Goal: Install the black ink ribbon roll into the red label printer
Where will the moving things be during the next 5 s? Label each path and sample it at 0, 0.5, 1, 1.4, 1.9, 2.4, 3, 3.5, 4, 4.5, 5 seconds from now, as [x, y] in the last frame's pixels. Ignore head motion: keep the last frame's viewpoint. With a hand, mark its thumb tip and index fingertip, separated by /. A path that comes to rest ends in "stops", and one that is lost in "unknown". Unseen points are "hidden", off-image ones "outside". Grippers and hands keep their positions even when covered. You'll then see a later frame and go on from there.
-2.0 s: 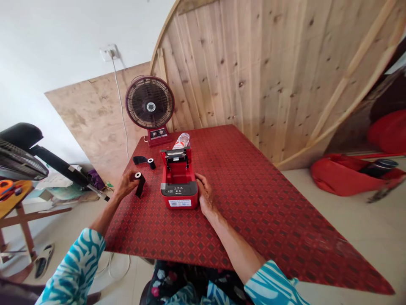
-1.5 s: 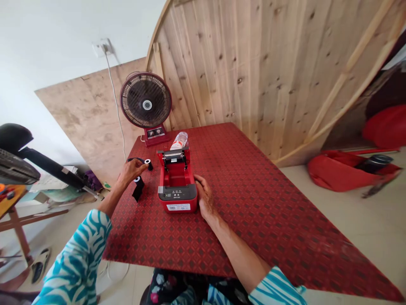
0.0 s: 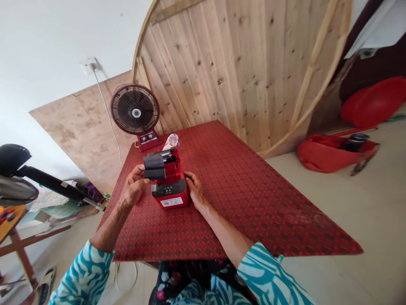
black ink ribbon roll: [154, 172] [172, 173] [168, 178] [163, 172] [191, 168] [190, 177] [168, 170] [168, 175] [168, 177] [169, 184] [168, 184]
left hand: [150, 178]/[149, 169] [169, 175]/[168, 171] [160, 180]/[168, 177] [164, 172]/[167, 165] [191, 174]/[188, 163] [185, 181]/[191, 171] [163, 175]/[166, 171] [166, 180]/[167, 178] [166, 174]/[166, 175] [170, 200]/[172, 199] [169, 202]/[175, 200]
right hand: [187, 177]/[183, 173] [187, 177]/[182, 172] [187, 177]/[183, 172] [187, 176]/[183, 171] [196, 167]/[190, 160] unknown

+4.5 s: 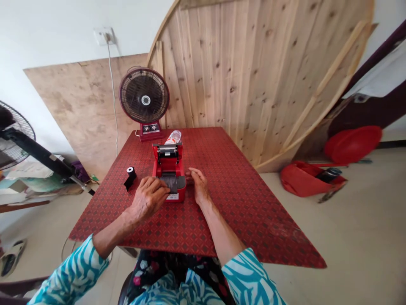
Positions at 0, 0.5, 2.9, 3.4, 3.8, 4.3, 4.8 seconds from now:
black ink ribbon roll: [169, 178] [167, 177] [167, 171] [169, 170] [170, 169] [132, 156] [147, 161]
left hand: [168, 194]/[169, 193] [165, 195]/[172, 194] [156, 178]/[158, 171] [174, 177]/[173, 173] [166, 176]/[172, 170] [135, 158]/[133, 154] [148, 163]/[146, 157]
right hand: [191, 172]/[189, 171] [185, 149]/[180, 151] [186, 175]/[183, 170] [186, 175]/[182, 169] [186, 174]/[182, 170] stops

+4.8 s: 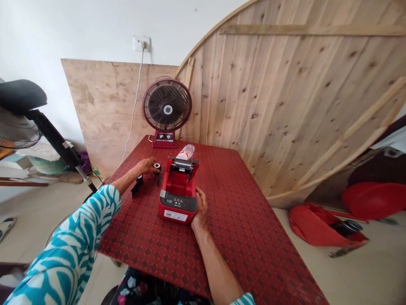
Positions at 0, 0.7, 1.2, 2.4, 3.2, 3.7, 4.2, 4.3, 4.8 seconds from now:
black ink ribbon roll: [140, 180] [136, 180] [151, 183] [177, 189] [183, 192] [179, 188] hidden hidden hidden
left hand: [157, 170]/[156, 163] [140, 180]/[140, 174] [153, 176]/[157, 171] [180, 190]/[183, 187] [181, 203]/[181, 205] [180, 208]/[181, 211] [170, 193]/[173, 189] [165, 179]/[164, 171] [169, 182]/[166, 170]

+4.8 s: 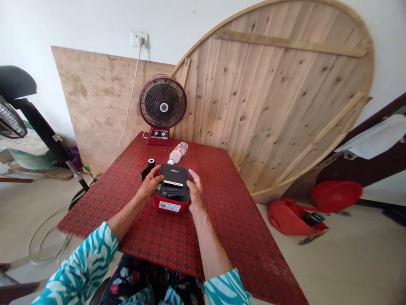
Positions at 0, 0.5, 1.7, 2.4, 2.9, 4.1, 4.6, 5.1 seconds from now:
black ink ribbon roll: hidden hidden [173, 184] [176, 176] [175, 172] [139, 162] [140, 170] [142, 166]
left hand: [165, 176]/[162, 164] [158, 184]/[158, 176] [158, 185]/[160, 174] [177, 176]/[183, 175] [173, 177]/[176, 179] [138, 165]/[137, 158] [142, 170]/[144, 166] [150, 165]/[153, 164]
right hand: [186, 180]/[189, 170] [189, 184]/[186, 179] [188, 185]/[186, 181] [188, 184]/[185, 178] [188, 183]/[185, 176] [188, 187]/[184, 180] [188, 186]/[187, 181] unknown

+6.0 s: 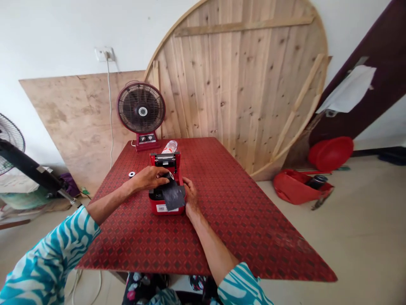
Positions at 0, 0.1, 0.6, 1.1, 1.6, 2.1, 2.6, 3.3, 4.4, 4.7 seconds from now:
left hand: [167, 181]/[171, 177] [166, 180]/[169, 177] [167, 185]/[171, 181] [165, 190]/[168, 186] [168, 196]/[171, 197] [165, 202]/[172, 201] [165, 205]/[171, 202] [152, 189]/[157, 185] [154, 192]/[156, 175] [154, 192]/[156, 176]
right hand: [183, 183]/[180, 178] [183, 183]/[180, 178] [184, 183]/[180, 177] [183, 183]/[180, 178] [184, 183]/[180, 177] [187, 173]/[184, 169] [184, 168]/[179, 172] [180, 175]/[181, 168] [185, 181]/[182, 178] unknown

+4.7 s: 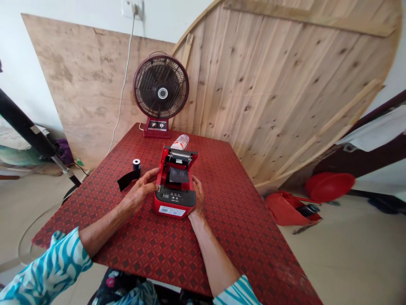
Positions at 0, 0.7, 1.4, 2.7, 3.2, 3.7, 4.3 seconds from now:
black ink ribbon roll: [136, 166] [136, 166] [136, 166] [136, 166] [149, 167] [162, 168] [174, 174]
black ink ribbon roll: [178, 178] [178, 175] [179, 178] [152, 157] stops
left hand: [158, 188]/[162, 170] [174, 175]/[180, 176] [172, 181]/[178, 177] [134, 168]/[137, 159] [152, 167]/[156, 162] [166, 170]/[170, 165] [172, 180]/[176, 172]

